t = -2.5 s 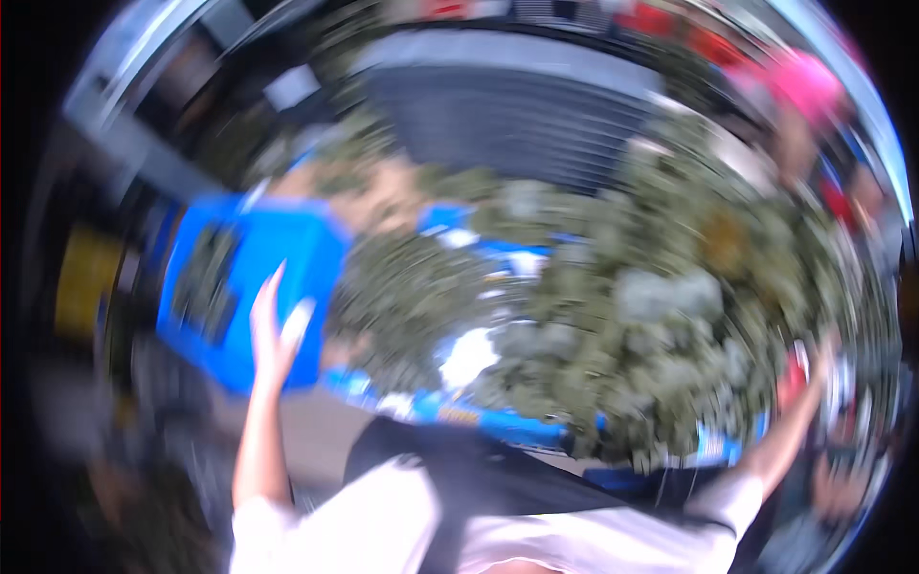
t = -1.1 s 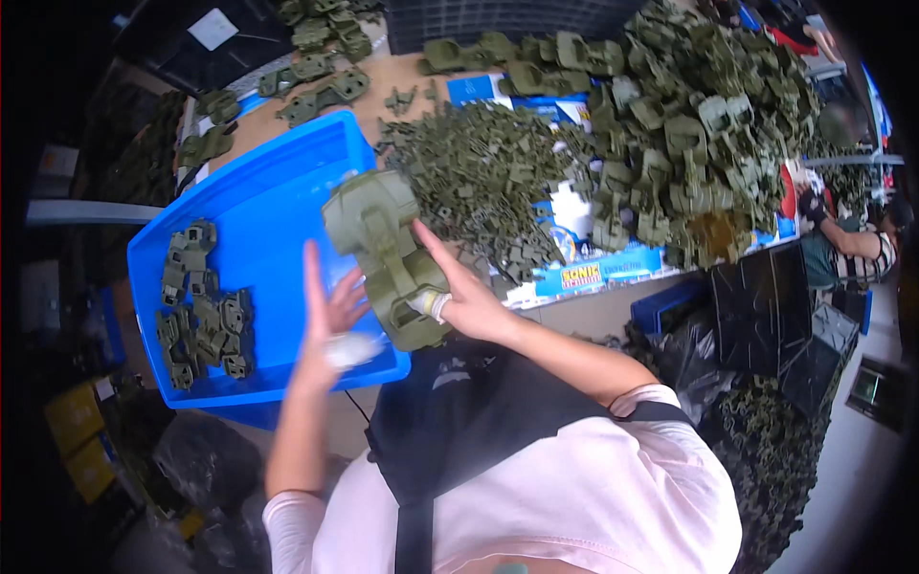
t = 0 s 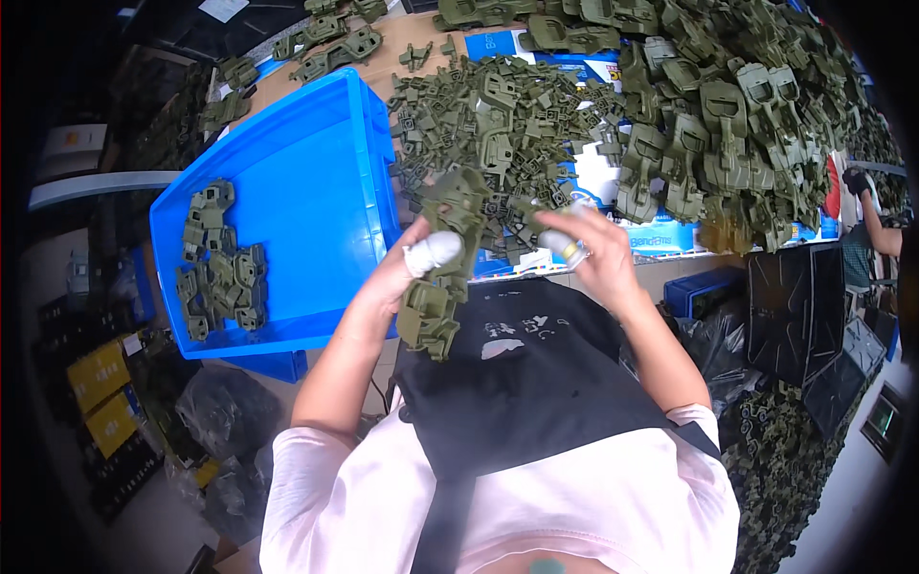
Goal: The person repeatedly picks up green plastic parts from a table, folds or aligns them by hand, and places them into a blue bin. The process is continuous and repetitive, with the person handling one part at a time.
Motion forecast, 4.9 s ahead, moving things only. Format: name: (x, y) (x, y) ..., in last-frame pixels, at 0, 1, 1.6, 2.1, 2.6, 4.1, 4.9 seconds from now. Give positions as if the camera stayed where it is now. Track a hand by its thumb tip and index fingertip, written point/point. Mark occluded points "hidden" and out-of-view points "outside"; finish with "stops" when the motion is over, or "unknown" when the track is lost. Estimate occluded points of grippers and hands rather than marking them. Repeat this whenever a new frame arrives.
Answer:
green plastic toy vehicle chassis: (442, 263) (467, 290) (469, 268) (478, 288) (425, 218) (511, 309) (484, 300)
green plastic toy vehicle top shell: (495, 122) (495, 122) (495, 122) (495, 122) (495, 122) (512, 290) (482, 277)
small green plastic insert: (526, 212) (516, 256) hidden hidden hidden hidden hidden
small green plastic insert: hidden hidden (564, 245) (500, 312) hidden hidden hidden
left hand: (449, 238)/(451, 207) (487, 303)/(499, 249) (462, 221)/(486, 235) (490, 238)/(501, 230) (406, 186)/(412, 175) (511, 322)/(531, 250) (466, 318)/(450, 233)
right hand: (552, 238)/(543, 219) (541, 280)/(518, 260) (572, 261)/(570, 240) (530, 325)/(505, 317) (509, 186)/(521, 153) (544, 308)/(524, 256) (501, 325)/(498, 226)

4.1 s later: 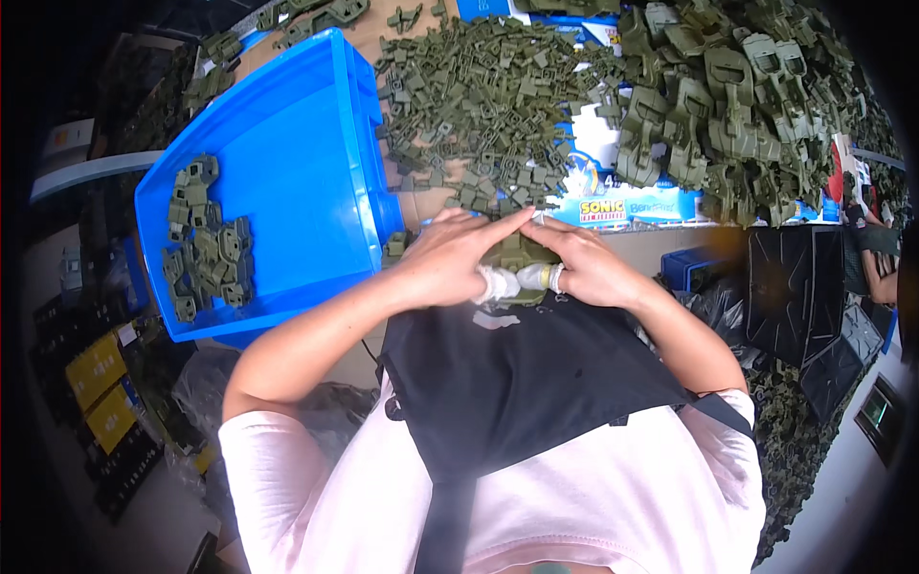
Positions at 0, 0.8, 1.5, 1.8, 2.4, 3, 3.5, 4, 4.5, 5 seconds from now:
green plastic toy vehicle chassis: (505, 273) (476, 261) (485, 274) (510, 175) (640, 220) (824, 183) (815, 37) hidden hidden hidden
green plastic toy vehicle top shell: (505, 253) (472, 238) (473, 249) hidden hidden hidden hidden hidden hidden hidden
green plastic toy vehicle chassis: hidden hidden hidden hidden hidden hidden hidden hidden (232, 252) (305, 301)
green plastic toy vehicle top shell: (235, 261) (235, 261) (235, 261) (235, 261) (235, 261) (235, 261) (235, 261) (235, 261) (232, 247) (289, 295)
left hand: (505, 287)/(526, 210) (456, 283)/(438, 191) (465, 280)/(474, 220) (463, 226)/(411, 120) (560, 255)/(565, 91) (798, 185)/(775, 64) (605, 136)/(572, 78) (275, 258)/(232, 252) (239, 265)/(221, 243) (273, 239)/(298, 216)
right hand: (540, 273)/(519, 216) (494, 289)/(490, 180) (502, 269)/(466, 200) (531, 196)/(549, 104) (654, 288)/(714, 234) (820, 242)/(841, 211) (821, 73)/(842, 77) unknown

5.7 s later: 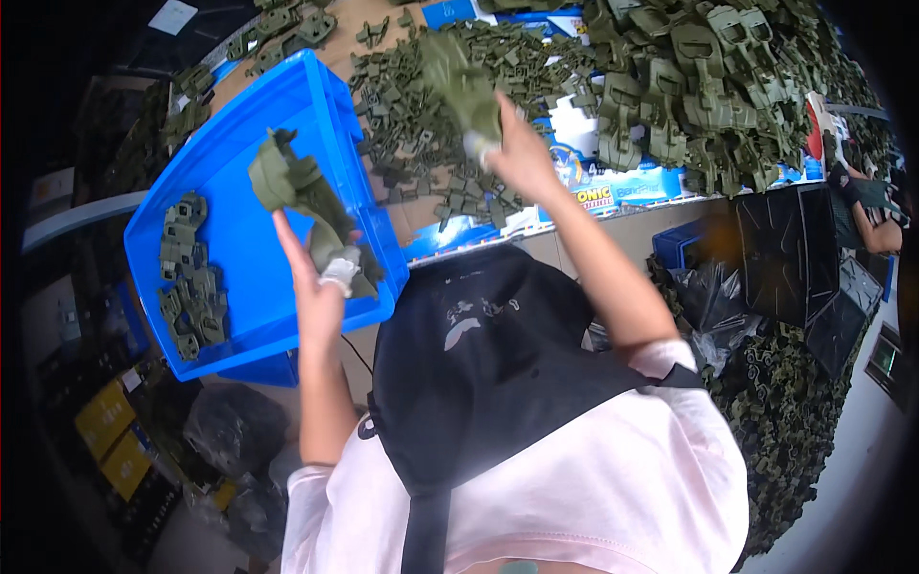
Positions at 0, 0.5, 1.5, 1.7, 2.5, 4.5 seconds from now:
green plastic toy vehicle chassis: (310, 208) (349, 258) (406, 274) (411, 274) (381, 235) (389, 178)
green plastic toy vehicle top shell: (462, 89) (470, 78) (470, 78) (470, 78) (470, 78) (376, 161)
left hand: (352, 254)/(284, 205) (317, 236)/(355, 210) (414, 254)/(422, 216) (430, 265)/(428, 216) (361, 202)/(385, 197) (399, 159)/(359, 137)
right hand: (465, 144)/(503, 93) (464, 206)/(455, 189) (479, 234)/(460, 218) (475, 229)/(461, 217) (515, 179)/(510, 150) (459, 223)/(443, 179)

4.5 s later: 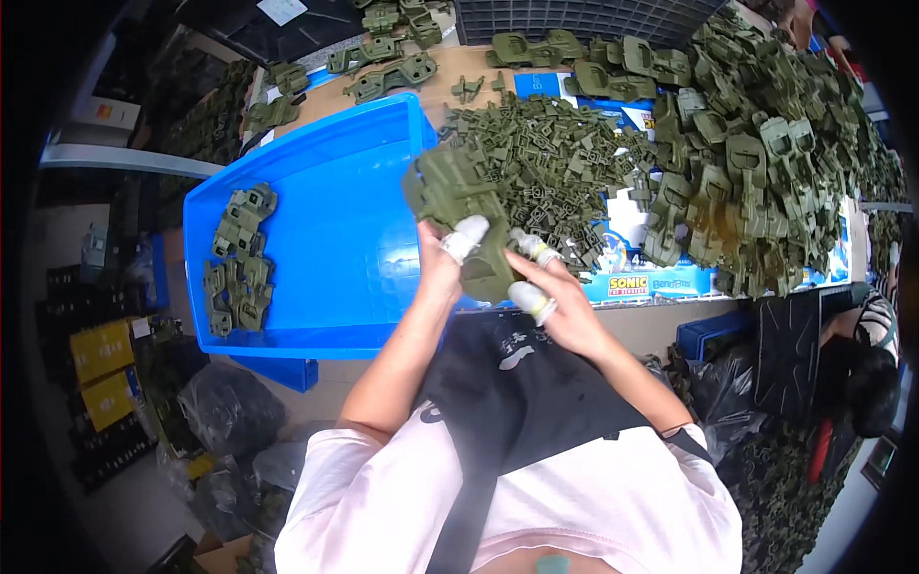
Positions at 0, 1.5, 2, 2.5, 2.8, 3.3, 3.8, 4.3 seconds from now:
green plastic toy vehicle chassis: (468, 237) (508, 352) (513, 330) (511, 338) (524, 298) (641, 319) (861, 223) (832, 85)
green plastic toy vehicle top shell: (459, 218) (507, 335) (511, 310) (504, 319) hidden hidden hidden hidden
left hand: (481, 223)/(448, 192) (500, 355)/(535, 306) (480, 351)/(476, 281) (485, 354)/(497, 293) (516, 315)/(497, 210) (565, 354)/(588, 197) (743, 239)/(739, 136) (523, 253)/(501, 207)
right hand: (519, 290)/(514, 250) (534, 351)/(523, 311) (548, 337)/(560, 261) (522, 345)/(484, 276) (541, 320)/(569, 237) (655, 367)/(703, 307) (857, 275)/(872, 276) (856, 128)/(859, 114)

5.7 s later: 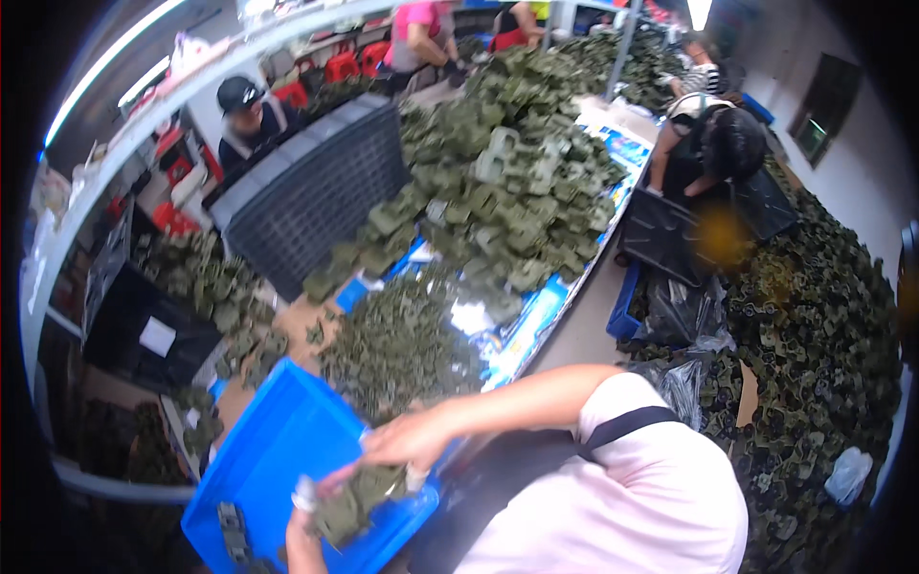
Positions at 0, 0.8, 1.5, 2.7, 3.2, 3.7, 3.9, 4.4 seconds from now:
green plastic toy vehicle chassis: (359, 499) (410, 400) (336, 486) (403, 453) (417, 450) (426, 454) (423, 452) (388, 461)
small green plastic insert: hidden hidden hidden (410, 335) (412, 404) (426, 411) (419, 411) hidden
left hand: (320, 479)/(350, 470) (430, 438)/(368, 398) (320, 508)/(322, 475) (394, 444)/(384, 422) (417, 437)/(401, 420) (436, 447)/(415, 419) (439, 450)/(408, 418) (368, 450)/(364, 434)
right hand: (421, 484)/(361, 464) (460, 430)/(438, 365) (416, 369)/(400, 345) (418, 338)/(410, 321) (448, 395)/(413, 395) (455, 393)/(427, 405) (442, 395)/(419, 402) (471, 388)/(465, 381)

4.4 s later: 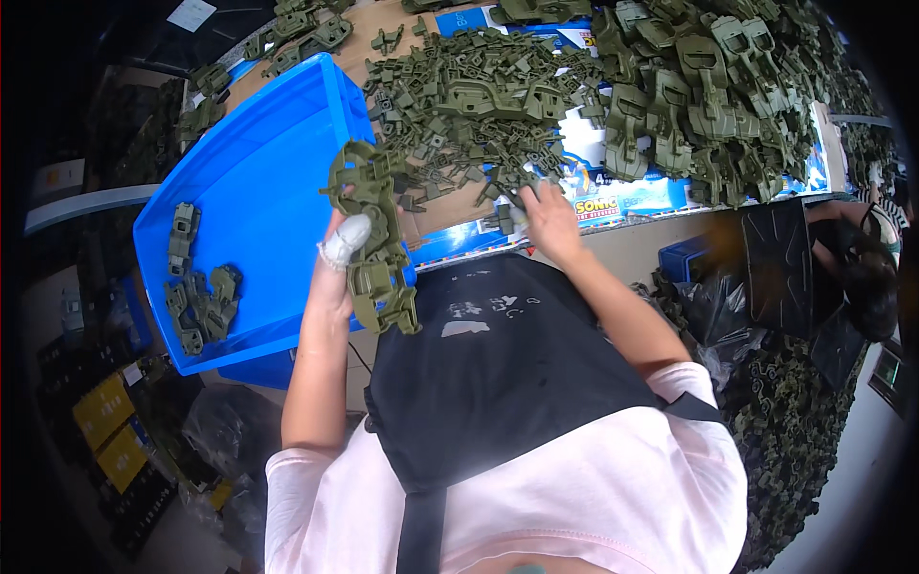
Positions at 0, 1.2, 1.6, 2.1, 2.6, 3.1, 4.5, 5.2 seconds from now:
green plastic toy vehicle chassis: (372, 238) (451, 252) (455, 258) (364, 202) (375, 167) (395, 170) (369, 209) (494, 285)
green plastic toy vehicle top shell: (503, 100) (503, 100) (503, 100) (503, 100) (459, 116) (538, 131) (364, 179) (499, 266)
small green plastic insert: (508, 215) (474, 286) (475, 297) hidden hidden hidden hidden hidden
left hand: (354, 214)/(366, 186) (462, 210)/(464, 203) (467, 225)/(471, 220) (336, 186)/(370, 176) (333, 182)/(363, 114) (360, 164)/(397, 116) (352, 203)/(342, 162) (487, 299)/(516, 230)
right hand: (525, 207)/(525, 194) (516, 288)/(480, 283) (509, 300)/(481, 300) (495, 127)/(470, 82) (465, 198)/(439, 168) (534, 177)/(549, 124) (456, 218)/(440, 192) (529, 292)/(517, 240)

